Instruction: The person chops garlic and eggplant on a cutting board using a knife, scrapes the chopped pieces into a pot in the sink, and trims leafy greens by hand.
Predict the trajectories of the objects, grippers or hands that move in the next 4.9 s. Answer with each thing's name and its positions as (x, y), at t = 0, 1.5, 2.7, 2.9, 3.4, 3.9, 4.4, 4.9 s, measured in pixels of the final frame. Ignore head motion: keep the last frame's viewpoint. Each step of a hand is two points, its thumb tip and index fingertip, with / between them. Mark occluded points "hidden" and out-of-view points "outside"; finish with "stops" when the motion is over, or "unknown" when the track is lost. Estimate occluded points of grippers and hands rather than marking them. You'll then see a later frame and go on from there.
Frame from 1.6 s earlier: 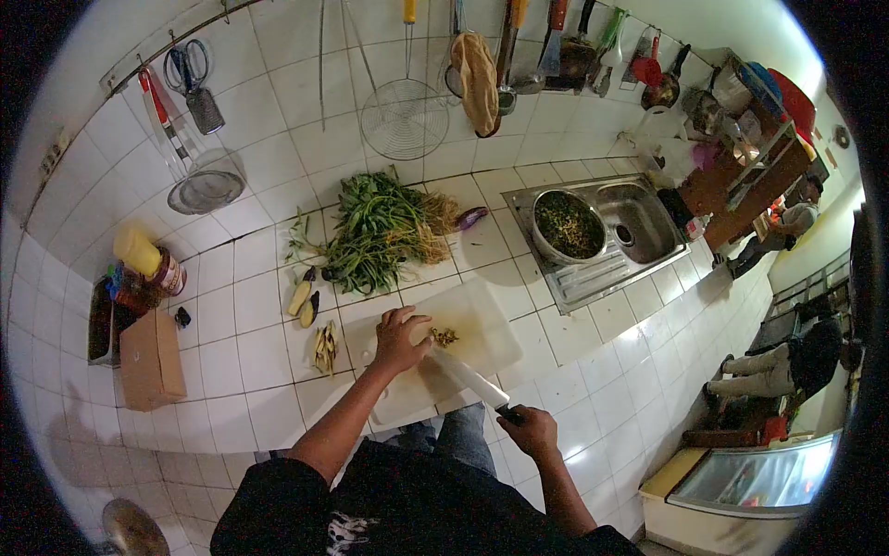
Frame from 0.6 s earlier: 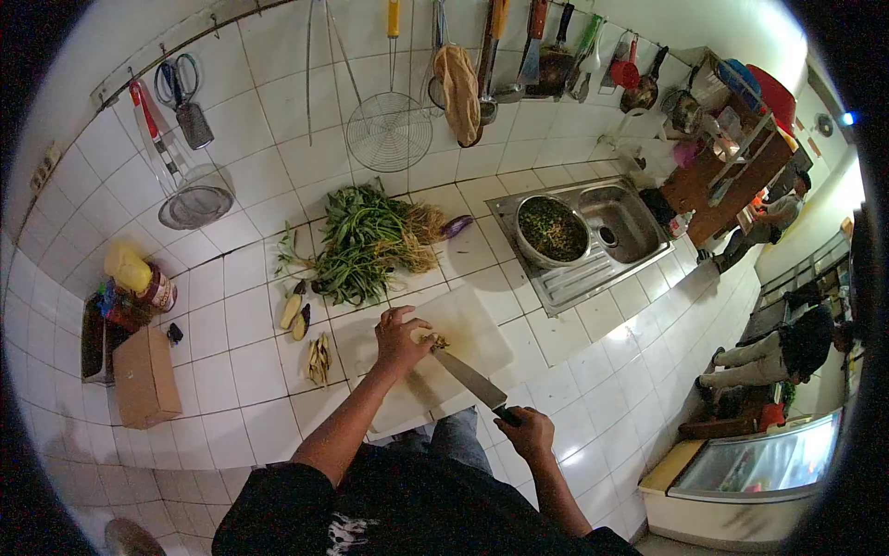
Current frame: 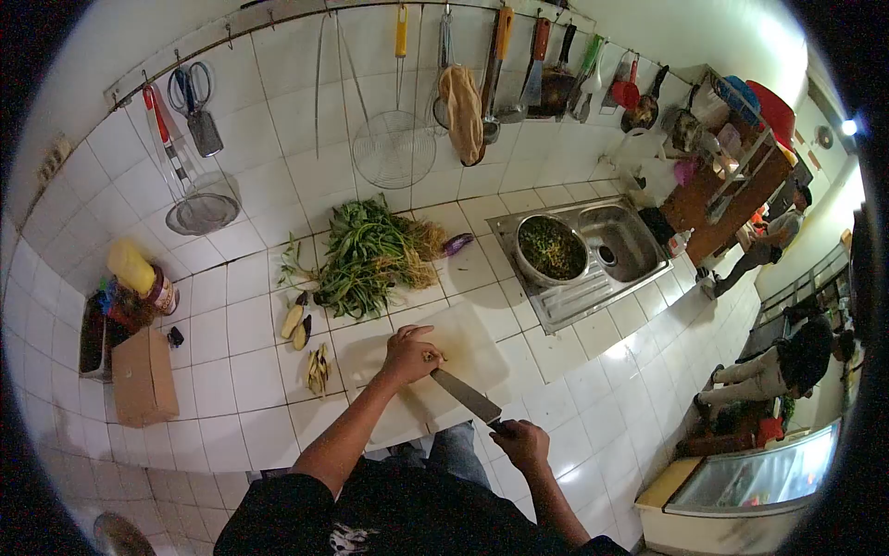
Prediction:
large kitchen knife with black handle: (474, 400) (472, 349) (547, 307) (558, 292) (546, 283) (565, 253) stops
white plastic cutting board: (422, 373) (426, 368) (448, 322) (479, 294) (527, 269) (517, 259) stops
small heap of chopped vegetable pieces: (435, 357) (441, 356) (461, 311) (489, 278) (540, 248) (548, 244) hidden hidden
left hand: (439, 361)/(437, 357) (374, 412)/(355, 403) (392, 370)/(379, 349) (420, 333)/(409, 319) (490, 290)/(479, 274) (492, 280)/(481, 266) (476, 284)/(465, 270) (480, 281)/(467, 266)
right hand: (493, 436)/(503, 429) (486, 385)/(493, 374) (566, 349)/(563, 338) (579, 333)/(581, 340) (570, 313)/(569, 324) (573, 276)/(572, 290) (578, 280)/(580, 291) (581, 279)/(579, 293)

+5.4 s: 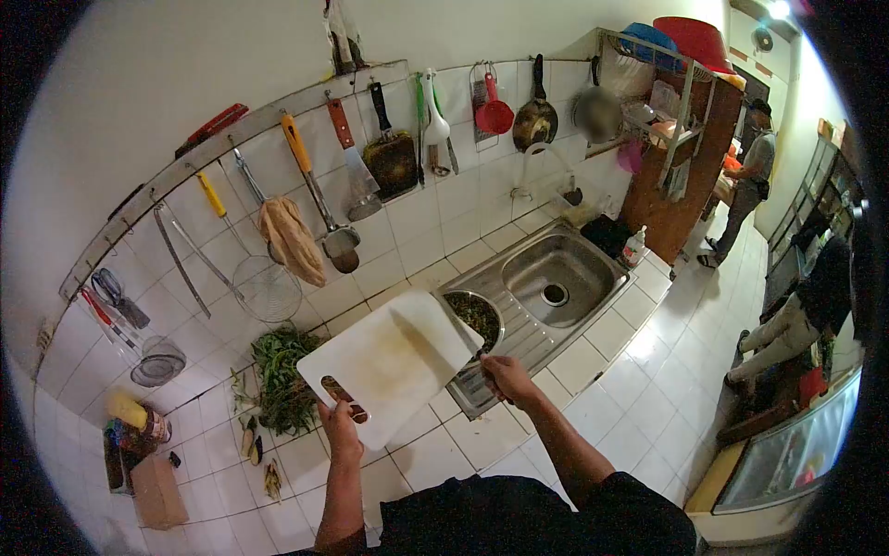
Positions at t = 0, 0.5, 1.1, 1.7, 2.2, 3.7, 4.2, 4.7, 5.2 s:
large kitchen knife with black handle: (465, 338) (444, 343) (393, 426) (392, 424) (403, 431) (403, 438) (378, 474) (370, 460) (389, 458)
white plastic cutting board: (390, 366) (372, 380) (369, 454) stops
leafy green sprig: hidden hidden hidden hidden (301, 405) (346, 489) (359, 496) (344, 488) (348, 489)
left hand: (346, 402)/(332, 390) (323, 423)/(313, 413) (295, 471)/(286, 465) (293, 415)/(288, 408) (305, 405)/(300, 397) (335, 453)/(333, 444) (347, 460)/(345, 455) (326, 452)/(319, 444) (356, 451)/(357, 445)
right hand: (484, 356)/(486, 379) (480, 363)/(486, 373) (410, 443)/(420, 452) (405, 451)/(406, 455) (407, 456)/(410, 457) (410, 469)/(411, 471) (391, 499)/(407, 506) (389, 492)/(399, 503) (404, 491)/(415, 502)

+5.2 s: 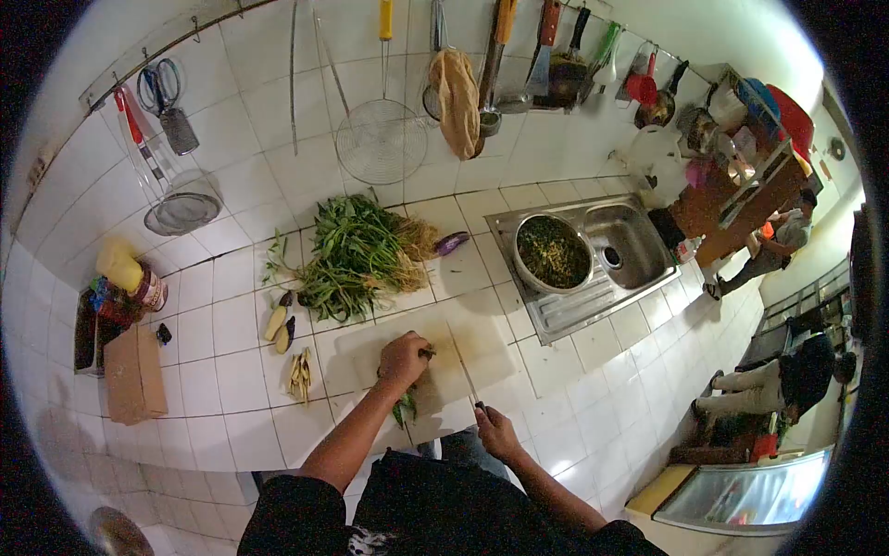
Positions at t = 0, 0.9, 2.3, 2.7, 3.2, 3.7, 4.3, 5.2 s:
large kitchen knife with black handle: (465, 368) (471, 366) (491, 378) (486, 373) (486, 369) (476, 358) (489, 359) (480, 348)
white plastic cutting board: (426, 361) (426, 361) (426, 361) (426, 361) (426, 361) (426, 361) (426, 361) (404, 359)
leafy green sprig: (404, 398) (411, 388) (426, 393) (440, 380) (437, 380) (429, 393) (423, 396) (362, 423)
left hand: (426, 355)/(427, 348) (442, 341)/(444, 329) (445, 337)/(446, 329) (450, 349)/(452, 338) (446, 347)/(447, 337) (446, 346)/(445, 337) (441, 344)/(439, 336) (351, 373)/(348, 372)
right hand: (478, 408)/(480, 422) (486, 405)/(488, 418) (506, 403)/(509, 411) (505, 398)/(509, 407) (506, 392)/(510, 401) (489, 380)/(496, 393) (509, 390)/(507, 398) (499, 379)/(504, 384)

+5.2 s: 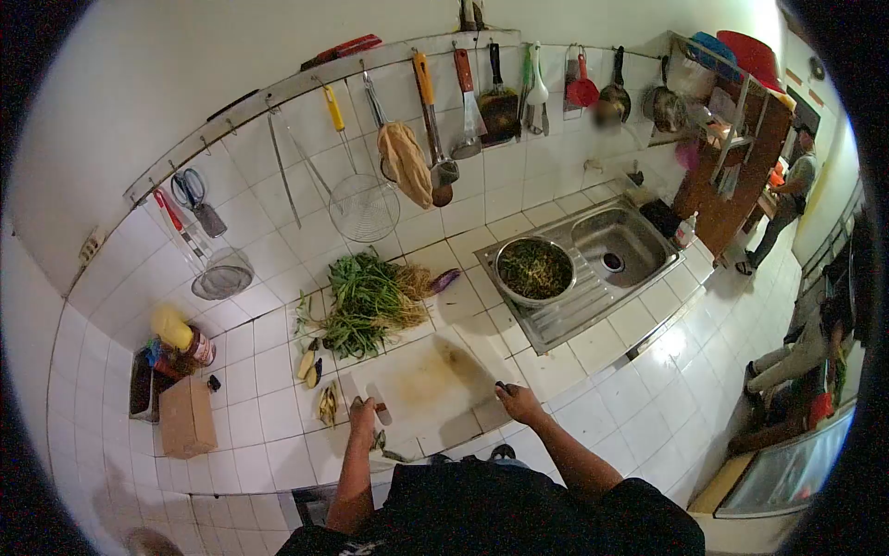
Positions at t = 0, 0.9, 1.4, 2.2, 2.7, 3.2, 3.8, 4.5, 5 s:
large kitchen knife with black handle: (475, 364) (468, 335) (539, 269) (553, 278) (494, 322) (498, 339) (466, 281) (424, 330) (410, 347)
white plastic cutting board: (421, 388) (464, 311) (475, 291) (460, 303) (438, 382) stops
leafy green sprig: (385, 445) (413, 397) (428, 369) (410, 387) (375, 452) (442, 365) (459, 345) (420, 383) (408, 419)
left hand: (372, 401)/(370, 402) (401, 337)/(397, 326) (417, 301)/(409, 292) (393, 324)/(377, 309) (364, 395)/(345, 386) (410, 341)/(410, 339) (403, 338)/(413, 329) (417, 395)/(416, 386) (373, 398)/(372, 396)
right hand: (494, 389)/(504, 395) (495, 358)/(503, 373) (553, 285)/(555, 312) (567, 291)/(570, 306) (526, 343)/(531, 354) (517, 359)/(519, 376) (462, 374)/(473, 361) (420, 394)/(434, 382) (415, 415)/(428, 405)

